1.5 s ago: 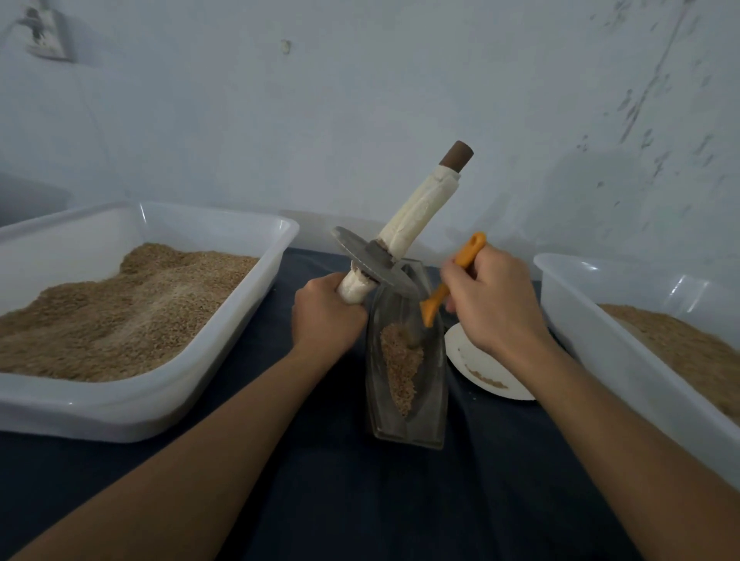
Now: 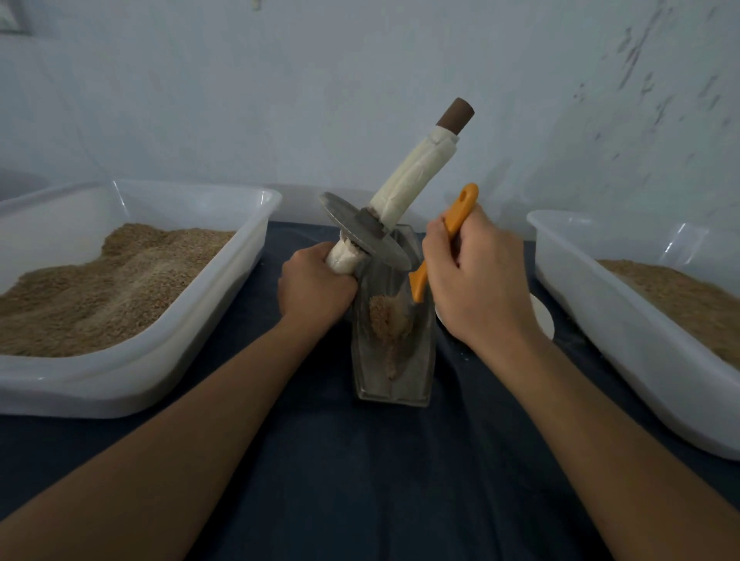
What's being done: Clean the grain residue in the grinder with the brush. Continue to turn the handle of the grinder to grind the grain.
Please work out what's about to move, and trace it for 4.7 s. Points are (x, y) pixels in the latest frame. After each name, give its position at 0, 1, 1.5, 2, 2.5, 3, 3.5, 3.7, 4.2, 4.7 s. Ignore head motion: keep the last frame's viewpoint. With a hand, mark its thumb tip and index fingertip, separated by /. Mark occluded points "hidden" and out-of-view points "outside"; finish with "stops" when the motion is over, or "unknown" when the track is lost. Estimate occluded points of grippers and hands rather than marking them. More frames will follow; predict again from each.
metal grinding wheel with wooden axle handle: (368, 230) (368, 230) (367, 231) (343, 224) (354, 233) (389, 270) (394, 255) (397, 281) (403, 264) (400, 249)
orange-handled brush: (427, 268) (422, 290) (428, 286) (525, 228) (488, 334) (494, 341) stops
left hand: (349, 272)/(355, 261) (349, 273)/(354, 267) (351, 270)/(355, 265) (334, 275)/(334, 274) (332, 270)/(330, 271) (330, 279)/(340, 273) (350, 269)/(351, 257) (336, 291)/(341, 280) (342, 266)/(349, 253) (348, 247)/(351, 239)
right hand: (434, 214)/(444, 250) (426, 229)/(436, 263) (440, 225)/(449, 261) (545, 193)/(530, 216) (498, 367)/(463, 349) (519, 255)/(493, 220) (438, 274)/(433, 259) (445, 295)/(443, 285) (440, 286)/(433, 273) (438, 266)/(435, 252)

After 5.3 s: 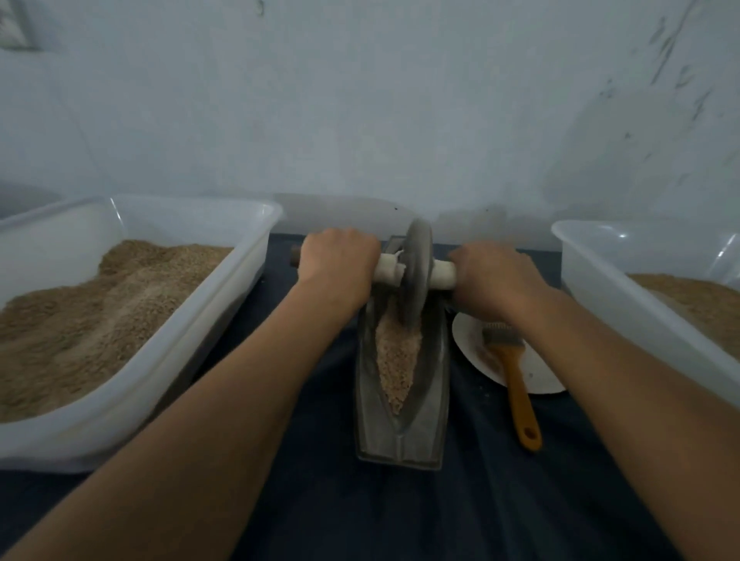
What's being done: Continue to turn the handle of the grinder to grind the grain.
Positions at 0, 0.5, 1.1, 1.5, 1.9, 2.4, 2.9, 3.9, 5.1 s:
metal grinding wheel with wooden axle handle: (416, 273) (406, 266) (404, 270) (406, 326) (401, 304) (406, 283) (409, 271) (395, 319) (405, 325)
left hand: (356, 263)/(360, 255) (349, 273)/(358, 261) (340, 275)/(351, 264) (329, 329)/(334, 321) (335, 312)/(343, 302) (345, 286)/(351, 275) (347, 269)/(353, 262) (326, 324)/(338, 319) (350, 302)/(359, 313)
right hand: (445, 296)/(448, 280) (449, 289)/(451, 272) (450, 290)/(452, 276) (467, 343)/(474, 326) (459, 319)/(463, 305) (452, 298)/(452, 284) (448, 290)/(451, 275) (478, 333)/(470, 318) (469, 340)/(467, 324)

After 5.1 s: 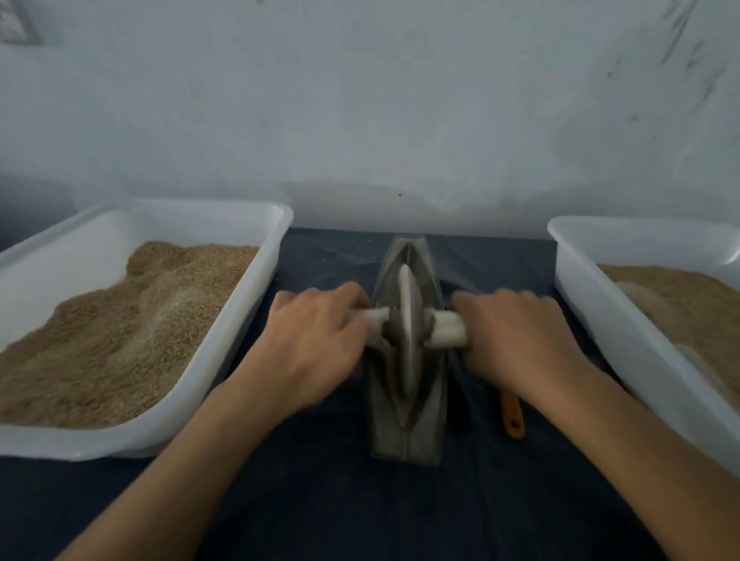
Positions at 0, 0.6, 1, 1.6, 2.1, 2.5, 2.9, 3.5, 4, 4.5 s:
metal grinding wheel with wooden axle handle: (408, 329) (409, 313) (405, 326) (417, 338) (410, 317) (405, 271) (402, 322) (409, 320) (414, 344) (404, 305)
left hand: (361, 315)/(368, 320) (364, 276)/(356, 306) (371, 305)/(353, 327) (386, 296)/(363, 330) (380, 290)/(372, 304) (378, 241)/(368, 224) (374, 286)/(369, 260) (375, 283)/(373, 260) (374, 307)/(367, 290) (374, 277)/(370, 295)
right hand: (466, 338)/(464, 325) (447, 280)/(474, 329) (456, 288)/(482, 342) (467, 308)/(496, 365) (456, 286)/(464, 328) (452, 229)/(459, 256) (450, 288)/(448, 297) (456, 287)/(454, 308) (468, 314)/(475, 311) (452, 273)/(457, 277)

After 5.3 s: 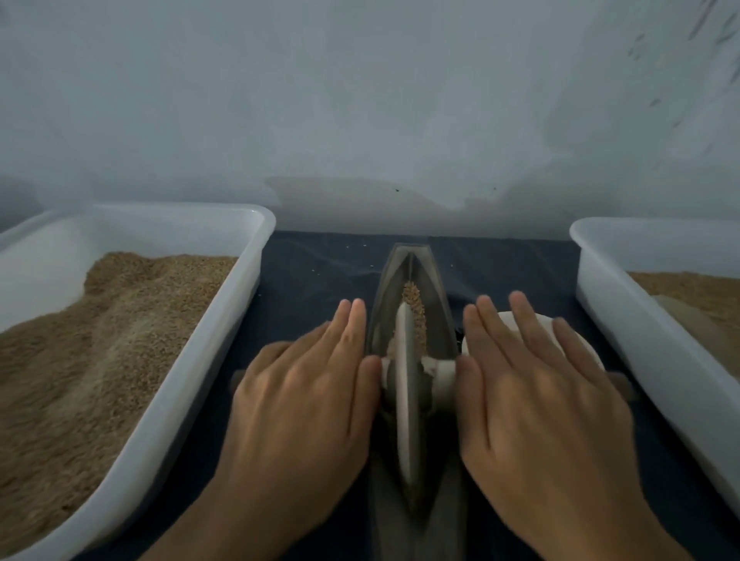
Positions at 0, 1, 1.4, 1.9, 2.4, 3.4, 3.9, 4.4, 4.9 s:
metal grinding wheel with wooden axle handle: (406, 387) (416, 319) (417, 292) (409, 347) (425, 379) (415, 288) (408, 280) (412, 334) (414, 357)
left hand: (365, 351)/(358, 304) (379, 282)/(367, 276) (380, 252)/(368, 225) (375, 304)/(372, 286) (373, 340)/(359, 311) (377, 255)/(373, 252) (372, 252)/(371, 242) (375, 291)/(370, 271) (368, 318)/(362, 281)
right hand: (465, 352)/(473, 319) (462, 283)/(462, 275) (463, 256)/(468, 243) (458, 313)/(464, 305) (473, 344)/(466, 324) (457, 258)/(456, 263) (455, 239)/(457, 253) (450, 292)/(451, 276) (462, 326)/(469, 303)

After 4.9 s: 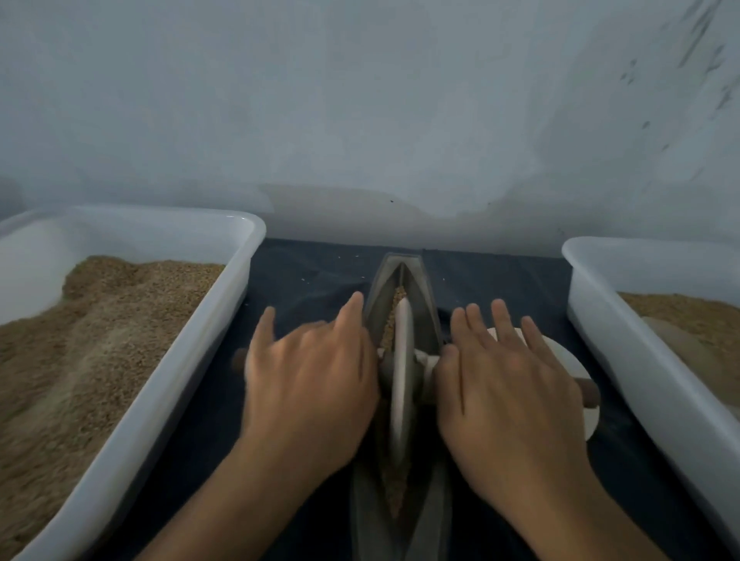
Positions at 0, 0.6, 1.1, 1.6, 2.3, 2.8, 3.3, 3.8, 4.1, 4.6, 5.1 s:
metal grinding wheel with wooden axle handle: (402, 377) (399, 375) (392, 293) (397, 299) (403, 308) (386, 373) (399, 370) (411, 297) (395, 377) (397, 323) (396, 291)
left hand: (356, 335)/(351, 295) (358, 339)/(352, 321) (360, 279)/(359, 284) (360, 272)/(358, 285) (361, 278)/(353, 303) (347, 330)/(355, 319) (353, 323)/(345, 360) (370, 265)/(366, 279) (352, 326)/(355, 301) (359, 284)/(356, 278) (366, 263)/(367, 264)
right hand: (452, 347)/(460, 321) (447, 346)/(456, 319) (437, 261)/(443, 293) (448, 265)/(448, 305) (444, 278)/(443, 288) (430, 345)/(436, 309) (444, 346)/(455, 324) (453, 276)/(451, 307) (444, 359)/(464, 330) (437, 286)/(454, 281) (435, 262)/(448, 302)

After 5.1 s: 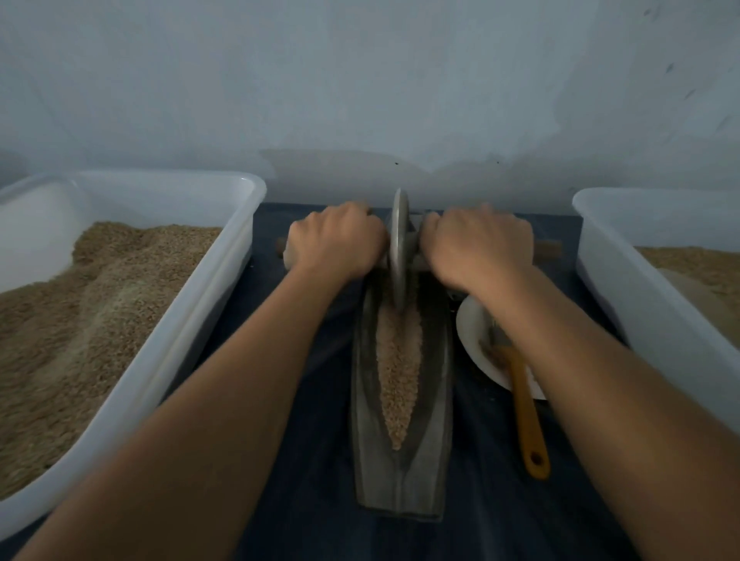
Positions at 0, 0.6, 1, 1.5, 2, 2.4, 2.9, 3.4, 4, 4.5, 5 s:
metal grinding wheel with wooden axle handle: (400, 246) (412, 292) (399, 290) (404, 242) (401, 278) (404, 295) (407, 249) (395, 324) (402, 324) (400, 254) (403, 285)
left hand: (369, 219)/(370, 222) (366, 249)/(359, 195) (366, 245)/(365, 198) (375, 216)/(376, 216) (374, 231)/(375, 200) (381, 253)/(375, 236) (380, 211)/(381, 190) (373, 286)/(375, 271) (369, 279)/(364, 268) (366, 243)/(366, 251) (376, 251)/(369, 272)
right hand: (439, 214)/(452, 255) (447, 257)/(445, 258) (434, 257)/(443, 235) (435, 205)/(452, 225) (428, 234)/(435, 222) (432, 257)/(436, 246) (435, 207)/(446, 184) (433, 286)/(434, 261) (437, 296)/(438, 259) (429, 220)/(440, 204) (430, 244)/(435, 221)

